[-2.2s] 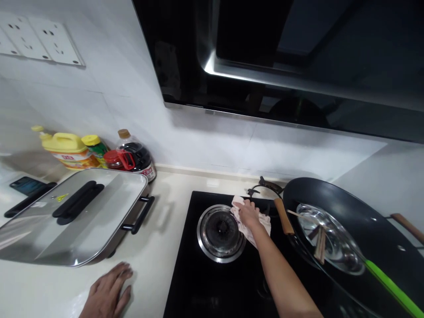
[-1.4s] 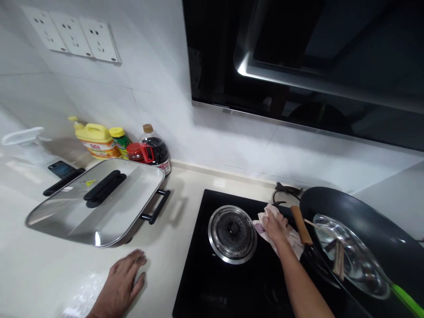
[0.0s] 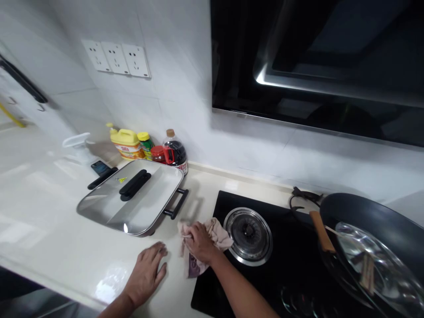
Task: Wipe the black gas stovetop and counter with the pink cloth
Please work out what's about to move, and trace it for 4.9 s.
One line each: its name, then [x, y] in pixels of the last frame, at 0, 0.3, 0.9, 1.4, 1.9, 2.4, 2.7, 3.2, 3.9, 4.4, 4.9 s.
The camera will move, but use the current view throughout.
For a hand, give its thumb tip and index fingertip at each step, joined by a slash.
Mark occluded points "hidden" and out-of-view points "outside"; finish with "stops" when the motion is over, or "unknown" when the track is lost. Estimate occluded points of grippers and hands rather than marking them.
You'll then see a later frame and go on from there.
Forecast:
pink cloth: [203, 245] [199, 243] [217, 256] [214, 215] [253, 203] [285, 239] [291, 250] [289, 239] [289, 240] [290, 239] [285, 236]
right hand: [187, 239]/[186, 237] [201, 220]/[202, 223] [207, 284]/[203, 265] [206, 223]/[204, 211] [247, 202]/[248, 195] [277, 231]/[280, 226] [281, 231]/[285, 223] [284, 218]/[282, 211] stops

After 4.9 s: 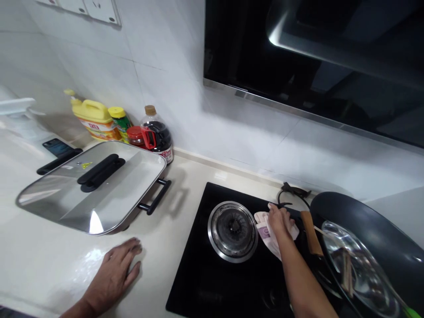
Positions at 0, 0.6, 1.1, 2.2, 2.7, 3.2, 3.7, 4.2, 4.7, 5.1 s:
pink cloth: [269, 230] [264, 226] [271, 245] [268, 242] [267, 236] [269, 247] stops

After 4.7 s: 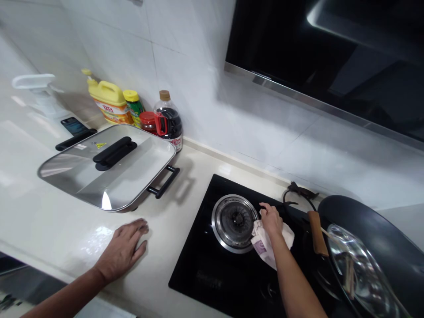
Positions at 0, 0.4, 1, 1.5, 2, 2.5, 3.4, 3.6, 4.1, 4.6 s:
pink cloth: [271, 241] [271, 241] [271, 237] [237, 186] [202, 208] [231, 262] [278, 219] [285, 245] [270, 241] [205, 253]
right hand: [265, 210]/[261, 205] [266, 210]/[260, 208] [266, 235]/[266, 222] [230, 186]/[232, 178] [189, 217]/[189, 202] [221, 277]/[220, 260] [272, 217]/[275, 208] [278, 240]/[283, 228] [259, 238]/[267, 230] [189, 269]/[197, 246]

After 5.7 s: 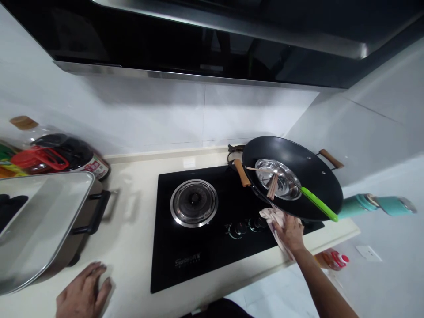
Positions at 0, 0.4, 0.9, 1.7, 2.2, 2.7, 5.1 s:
pink cloth: [278, 227] [263, 216] [257, 211] [236, 191] [227, 219] [237, 200] [300, 228]
right hand: [275, 222]/[279, 213] [259, 213]/[252, 205] [255, 228]/[244, 214] [222, 192]/[223, 190] [213, 238]/[210, 225] [235, 209]/[234, 194] [299, 227]/[305, 219]

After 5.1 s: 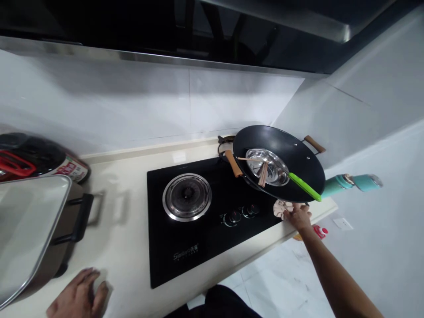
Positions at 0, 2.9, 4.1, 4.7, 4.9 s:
pink cloth: [288, 210] [202, 171] [192, 235] [216, 194] [208, 180]
right hand: [287, 210]/[291, 202] [192, 167]/[197, 160] [187, 245]/[190, 228] [209, 192]/[214, 184] [201, 181]/[204, 172]

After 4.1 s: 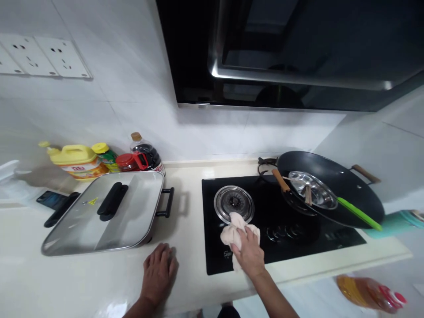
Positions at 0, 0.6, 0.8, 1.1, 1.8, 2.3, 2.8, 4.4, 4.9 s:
pink cloth: [238, 237] [259, 206] [251, 193] [231, 184] [220, 229] [258, 223] [268, 249] [350, 240] [312, 252]
left hand: [171, 259]/[171, 251] [171, 262]/[172, 252] [171, 263]/[172, 253] [171, 262]/[171, 252] [170, 258]/[170, 250] [171, 256]/[171, 247] [172, 254]/[172, 246] [187, 246]/[178, 240] unknown
right hand: [234, 244]/[236, 230] [252, 203]/[256, 197] [245, 192]/[246, 185] [225, 190]/[222, 181] [216, 255]/[210, 239] [249, 224]/[258, 215] [264, 255]/[265, 239] [346, 230]/[351, 227] [305, 257]/[313, 248]

